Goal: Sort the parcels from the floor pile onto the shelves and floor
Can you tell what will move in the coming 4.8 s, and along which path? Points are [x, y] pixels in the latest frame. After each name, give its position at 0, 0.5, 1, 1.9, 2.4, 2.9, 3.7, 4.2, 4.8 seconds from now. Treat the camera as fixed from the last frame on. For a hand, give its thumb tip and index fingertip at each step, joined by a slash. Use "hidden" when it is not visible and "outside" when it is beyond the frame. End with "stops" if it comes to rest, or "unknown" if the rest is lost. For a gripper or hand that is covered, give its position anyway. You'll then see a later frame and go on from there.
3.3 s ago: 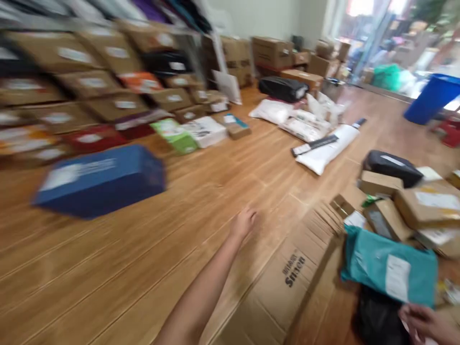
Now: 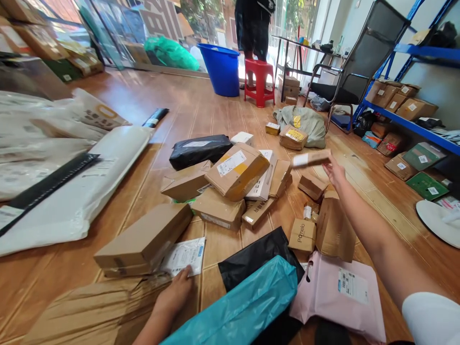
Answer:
small narrow cardboard box: [311, 159] [330, 157] stops
small yellow-taped box: [310, 214] [305, 203] [300, 193] [320, 156] stops
white padded envelope: [183, 257] [186, 249] [205, 252] [260, 281] [251, 274] [251, 239] [245, 240] [247, 258] [247, 258]
long brown cardboard box: [336, 228] [336, 228] [336, 228] [339, 232] [386, 246] stops
small box with patterned tape: hidden [333, 198] [333, 198] [333, 198] [333, 198] [329, 201] [330, 216] [299, 289] [268, 318]
left hand: [180, 284]/[189, 285] [187, 268]/[200, 262] [193, 256]/[191, 249] [243, 321]/[257, 314] [258, 304]/[265, 292] [251, 257]/[254, 247] [242, 269]/[255, 257] [292, 297]/[295, 271] [268, 321]/[255, 323]

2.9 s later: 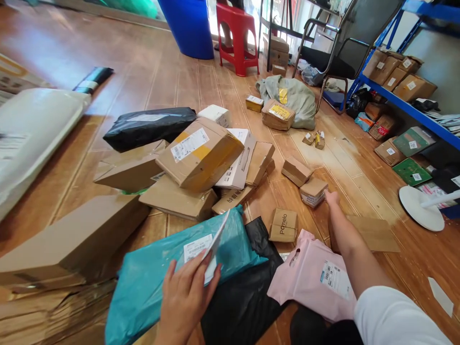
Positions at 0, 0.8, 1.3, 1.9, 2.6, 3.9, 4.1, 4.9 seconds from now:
white padded envelope: [216, 240] [207, 242] [213, 260] stops
small box with patterned tape: [313, 192] [310, 213] [261, 313] [237, 322] outside hidden hidden hidden
small taped box with printed logo: [283, 226] [283, 226] [283, 226] [283, 221] [249, 319] hidden hidden [239, 329]
small plain box with label: [296, 172] [296, 172] [296, 172] [296, 172] [296, 172] [293, 171] [290, 175] [276, 276]
left hand: [213, 263]/[214, 254] [199, 280]/[217, 265] [258, 310]/[269, 271] [240, 319]/[227, 320] [216, 340]/[238, 304] unknown
right hand: [318, 193]/[330, 193] [314, 208]/[309, 201] [290, 264]/[267, 245] [282, 225]/[279, 220] outside/[240, 288] [298, 177]/[312, 166] [295, 189]/[302, 174] [282, 338]/[265, 314]

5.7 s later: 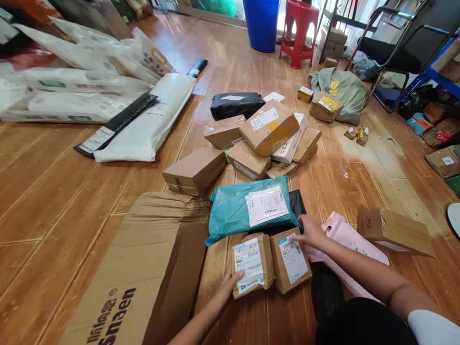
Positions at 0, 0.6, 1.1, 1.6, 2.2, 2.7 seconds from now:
small white padded envelope: hidden [317, 230] [317, 198] [265, 204] [270, 205] [267, 204]
small plain box with label: [299, 253] [291, 260] stops
pink plastic mailer: [350, 251] [345, 258] [340, 257] stops

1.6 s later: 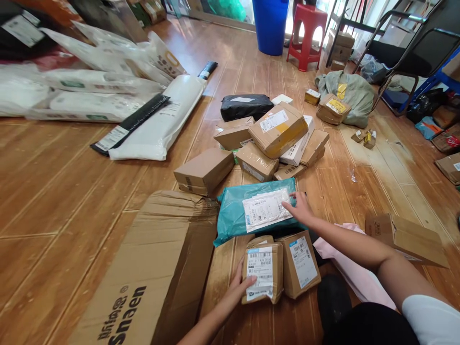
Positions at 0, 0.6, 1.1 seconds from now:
right hand: [278, 208]/[285, 203] [272, 221]/[261, 204] unknown

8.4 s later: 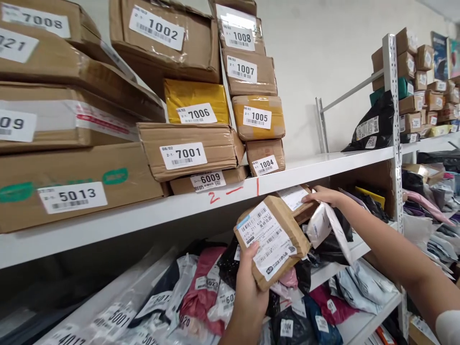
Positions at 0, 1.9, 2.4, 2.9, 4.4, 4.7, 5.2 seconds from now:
white padded envelope: [320, 225] [296, 294] [289, 294] [339, 275] [348, 247] [361, 247] [390, 266]
small white padded envelope: [339, 233] [275, 279] [265, 282] [317, 261] [333, 243] [345, 241] [373, 255]
small box with patterned tape: hidden [261, 227] [252, 221] [248, 215] stops
small taped box with printed logo: [271, 241] hidden [202, 260] [208, 247] stops
right hand: [299, 204]/[300, 198] [270, 236]/[283, 209] [262, 236]/[272, 204] [317, 215]/[324, 196] [324, 222]/[315, 214] [331, 219]/[324, 198] [375, 215]/[366, 214]

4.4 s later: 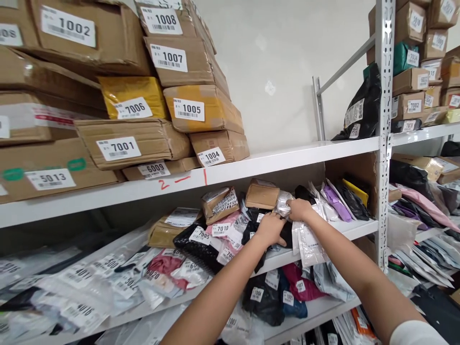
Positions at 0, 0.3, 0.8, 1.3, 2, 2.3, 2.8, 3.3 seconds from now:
white padded envelope: [310, 243] [319, 246] [338, 270] [361, 264] [374, 250] [409, 242] [412, 207] [353, 184]
small white padded envelope: [297, 238] [305, 238] [325, 256] [332, 249] [361, 244] [401, 241] [405, 210] [350, 185]
left hand: [284, 248]/[285, 223] [282, 227]/[284, 225] [337, 278]/[331, 268] [337, 260]/[340, 256] [380, 263]/[377, 261] [395, 228]/[398, 236] [355, 200]/[356, 191] [350, 199]/[350, 184]
right hand: [291, 217]/[286, 206] [294, 215]/[296, 192] [334, 217]/[333, 214] [370, 266]/[368, 252] [373, 289]/[385, 257] [410, 264]/[407, 248] [418, 220]/[415, 212] [358, 199]/[353, 186]

